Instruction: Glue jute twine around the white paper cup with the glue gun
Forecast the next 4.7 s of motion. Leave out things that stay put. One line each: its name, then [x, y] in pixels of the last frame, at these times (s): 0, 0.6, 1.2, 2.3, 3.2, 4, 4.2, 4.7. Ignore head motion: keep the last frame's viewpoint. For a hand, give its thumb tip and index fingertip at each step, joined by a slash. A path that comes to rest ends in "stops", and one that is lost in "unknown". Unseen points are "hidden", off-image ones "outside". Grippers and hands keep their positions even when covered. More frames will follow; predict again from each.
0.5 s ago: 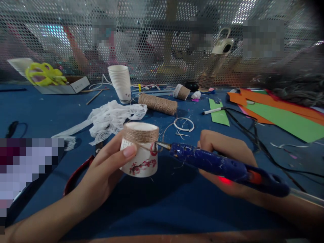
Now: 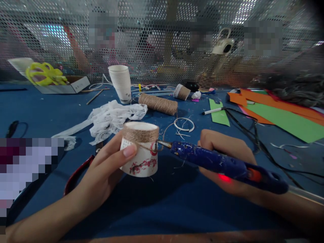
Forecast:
white paper cup wrapped with twine: [140, 150] [145, 150] [152, 155] [151, 159] [154, 165] [156, 167] stops
blue hot glue gun: [226, 166] [228, 156] [207, 150] [213, 142] [210, 147] [207, 147] stops
jute twine strand: [165, 132] [165, 132] [170, 153] [173, 150] [174, 155] stops
left hand: [139, 143]/[148, 130] [147, 145]/[153, 133] [155, 147]/[151, 128] [154, 150]/[146, 133] [165, 166]/[151, 144] [169, 172]/[153, 144] stops
right hand: [196, 159]/[219, 165] [194, 150]/[203, 158] [172, 162]/[179, 147] [179, 148]/[186, 154] [176, 153]/[189, 161] [175, 154]/[183, 157] stops

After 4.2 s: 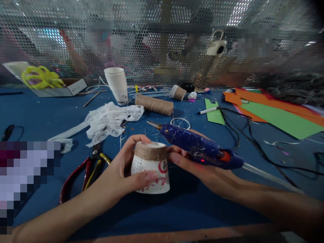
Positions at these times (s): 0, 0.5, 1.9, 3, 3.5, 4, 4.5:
white paper cup wrapped with twine: [151, 167] [151, 167] [140, 159] [132, 151] stops
blue hot glue gun: [200, 147] [199, 149] [201, 149] [214, 161] [211, 162] [211, 158] [212, 166]
jute twine strand: [168, 154] [168, 155] [165, 149] [176, 113] stops
left hand: [163, 171]/[149, 145] [163, 170]/[149, 146] [143, 149]/[146, 133] [138, 158]/[135, 127] [139, 156]/[136, 129] [140, 157]/[134, 129] [142, 155]/[138, 131]
right hand: [170, 155]/[180, 158] [169, 156]/[180, 156] [176, 152]/[177, 150] [187, 162]/[204, 165] [185, 160]/[206, 163] [185, 157]/[204, 162] [184, 162]/[206, 167]

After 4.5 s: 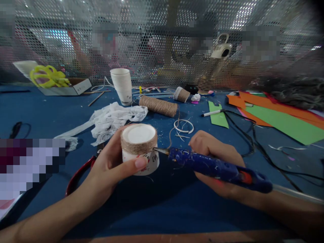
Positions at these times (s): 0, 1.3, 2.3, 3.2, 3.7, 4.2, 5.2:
white paper cup wrapped with twine: [140, 150] [141, 149] [142, 150] [141, 150] [139, 151] [140, 150] [151, 157]
blue hot glue gun: [218, 169] [218, 166] [217, 163] [218, 164] [217, 161] [218, 164] [207, 147]
jute twine strand: [170, 134] [170, 134] [170, 134] [170, 134] [170, 134] [170, 134] [172, 155]
left hand: [148, 156]/[143, 131] [145, 152]/[147, 131] [145, 151]/[144, 131] [141, 147]/[148, 129] [137, 146]/[148, 131] [138, 146]/[147, 128] [159, 151]/[160, 140]
right hand: [189, 164]/[211, 169] [190, 160]/[214, 166] [191, 157]/[212, 164] [191, 160]/[214, 166] [192, 160]/[211, 164] [192, 159]/[213, 166] [173, 161]/[187, 158]

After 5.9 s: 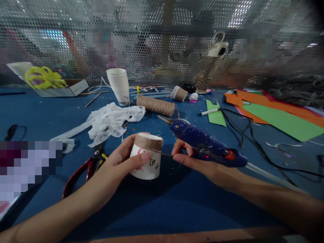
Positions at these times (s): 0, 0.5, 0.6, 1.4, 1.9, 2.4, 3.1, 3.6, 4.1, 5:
white paper cup wrapped with twine: [146, 156] [148, 161] [148, 162] [151, 164] [152, 164] [150, 162] [150, 166] stops
blue hot glue gun: [207, 144] [205, 138] [203, 139] [200, 142] [200, 141] [204, 137] [204, 138] [199, 140] [198, 142] [199, 145]
left hand: [153, 148]/[152, 138] [155, 153]/[148, 136] [155, 153]/[148, 136] [157, 157]/[151, 139] [158, 156]/[151, 139] [156, 155]/[147, 137] [158, 161]/[145, 147] [159, 164]/[146, 148] [157, 165]/[146, 148] [165, 164]/[155, 142]
right hand: [171, 158]/[188, 159] [171, 151]/[190, 156] [171, 151]/[189, 157] [170, 154]/[186, 156] [169, 155]/[186, 155] [171, 149]/[187, 154] [171, 150]/[189, 154] [166, 155]/[183, 155] [167, 161]/[184, 157] [166, 157]/[183, 158]

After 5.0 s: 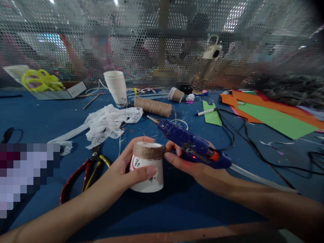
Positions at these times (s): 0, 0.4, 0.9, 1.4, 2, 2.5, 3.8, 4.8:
white paper cup wrapped with twine: [147, 167] [148, 168] [148, 168] [147, 167] [139, 161] [137, 156] [136, 155] [134, 151]
blue hot glue gun: [193, 144] [193, 144] [193, 143] [191, 143] [196, 140] [199, 143] [210, 157] [209, 172]
jute twine strand: [165, 155] [164, 155] [164, 154] [163, 154] [161, 150] [160, 148] [158, 137] [158, 137]
left hand: [161, 164]/[152, 143] [159, 165]/[147, 148] [159, 166]/[146, 149] [161, 164]/[146, 149] [151, 155]/[144, 135] [145, 150]/[141, 134] [140, 147]/[142, 132] [141, 149]/[135, 128]
right hand: [163, 157]/[179, 157] [163, 156]/[178, 159] [162, 154]/[177, 157] [162, 161]/[178, 159] [165, 155]/[180, 155] [167, 156]/[181, 157] [175, 161]/[188, 162] [183, 170]/[198, 172]

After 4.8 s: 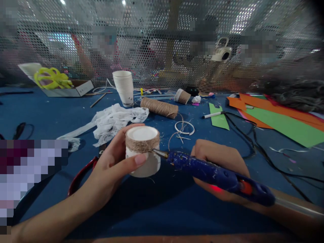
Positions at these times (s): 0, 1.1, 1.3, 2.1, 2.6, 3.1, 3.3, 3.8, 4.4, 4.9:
white paper cup wrapped with twine: [143, 151] [141, 148] [140, 149] [144, 149] [140, 152] [140, 152] [141, 152] [140, 152] [144, 153] [152, 158]
blue hot glue gun: [219, 176] [218, 176] [218, 175] [219, 178] [215, 175] [215, 175] [215, 175] [216, 175] [223, 160] [209, 157]
jute twine strand: [170, 139] [170, 139] [170, 139] [170, 139] [170, 139] [170, 139] [170, 139] [170, 139] [170, 139] [171, 157]
left hand: [151, 150]/[144, 128] [144, 151]/[137, 125] [143, 151]/[137, 125] [142, 150]/[142, 128] [145, 155]/[141, 129] [146, 154]/[143, 128] [145, 156]/[143, 130] [143, 155]/[135, 122] [152, 155]/[150, 132] [162, 161]/[159, 140]
right hand: [191, 172]/[207, 176] [194, 168]/[206, 173] [194, 166]/[207, 172] [195, 167]/[208, 174] [194, 167]/[207, 173] [193, 170]/[206, 175] [192, 169]/[206, 173] [190, 168]/[208, 173] [188, 155]/[198, 161] [173, 165]/[180, 160]

